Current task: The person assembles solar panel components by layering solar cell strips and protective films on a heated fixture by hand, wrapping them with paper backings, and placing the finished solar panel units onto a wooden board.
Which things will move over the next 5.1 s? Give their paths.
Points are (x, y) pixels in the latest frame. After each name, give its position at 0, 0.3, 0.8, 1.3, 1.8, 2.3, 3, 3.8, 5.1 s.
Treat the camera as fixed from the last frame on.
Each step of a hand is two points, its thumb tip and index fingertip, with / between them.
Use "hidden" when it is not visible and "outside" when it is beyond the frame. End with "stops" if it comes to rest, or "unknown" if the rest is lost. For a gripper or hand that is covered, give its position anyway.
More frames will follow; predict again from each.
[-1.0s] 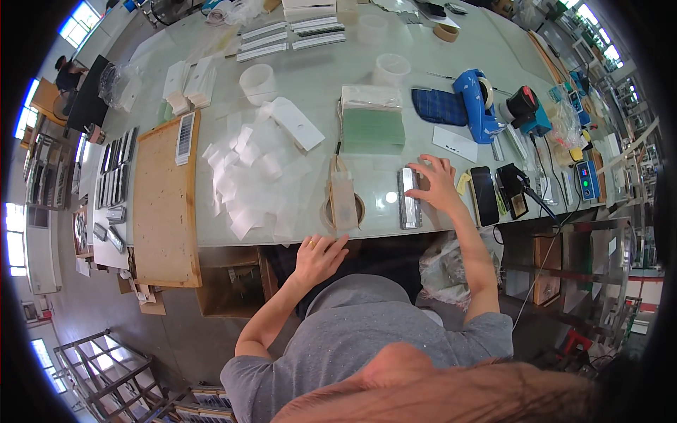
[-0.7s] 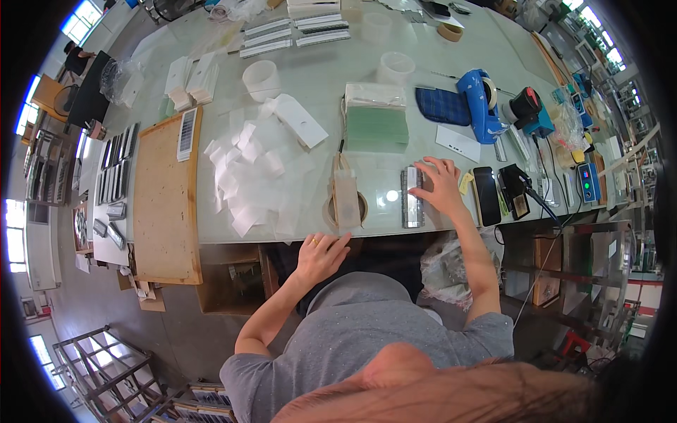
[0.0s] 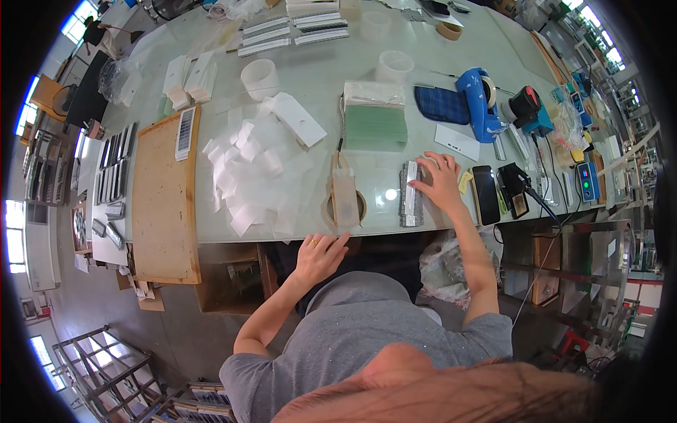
solar cell strip: (410, 194) (411, 192) (347, 197) (346, 201) (345, 201) (347, 201) (347, 202) (343, 201) hidden
white backing sheet: (300, 119) (300, 119) (300, 119) (300, 119) (300, 119) (300, 119) (300, 119) (294, 121) (345, 201)
left hand: (345, 248)/(349, 233) (344, 249)/(348, 233) (344, 249)/(349, 233) (344, 249)/(349, 233) (343, 249)/(349, 234) (342, 249)/(349, 234) (339, 249)/(349, 234) (313, 146)/(304, 138) (337, 240)/(338, 238)
right hand: (412, 184)/(419, 160) (415, 177)/(421, 161) (350, 180)/(351, 166) (348, 184)/(351, 170) (348, 183)/(350, 171) (346, 185)/(351, 170) (343, 188)/(349, 173) (349, 184)/(357, 166) (352, 198)/(365, 202)

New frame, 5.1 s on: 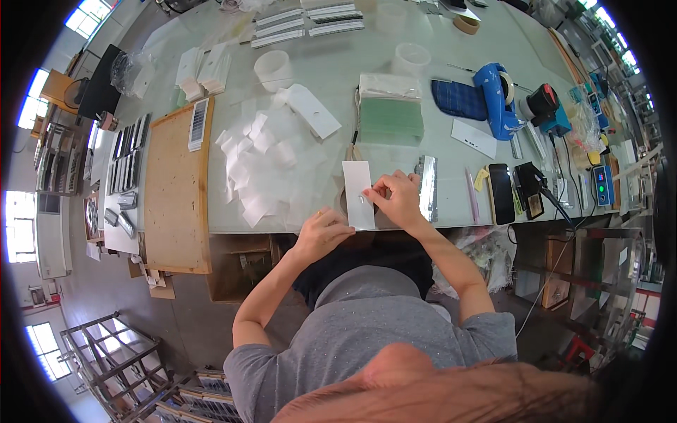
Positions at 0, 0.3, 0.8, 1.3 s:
left hand: (350, 233)/(350, 232) (353, 234)/(352, 227) (356, 213)/(358, 198) (326, 192)/(334, 204)
right hand: (366, 192)/(379, 196) (367, 194)/(380, 191) (375, 204)/(378, 200) (372, 188)/(385, 180)

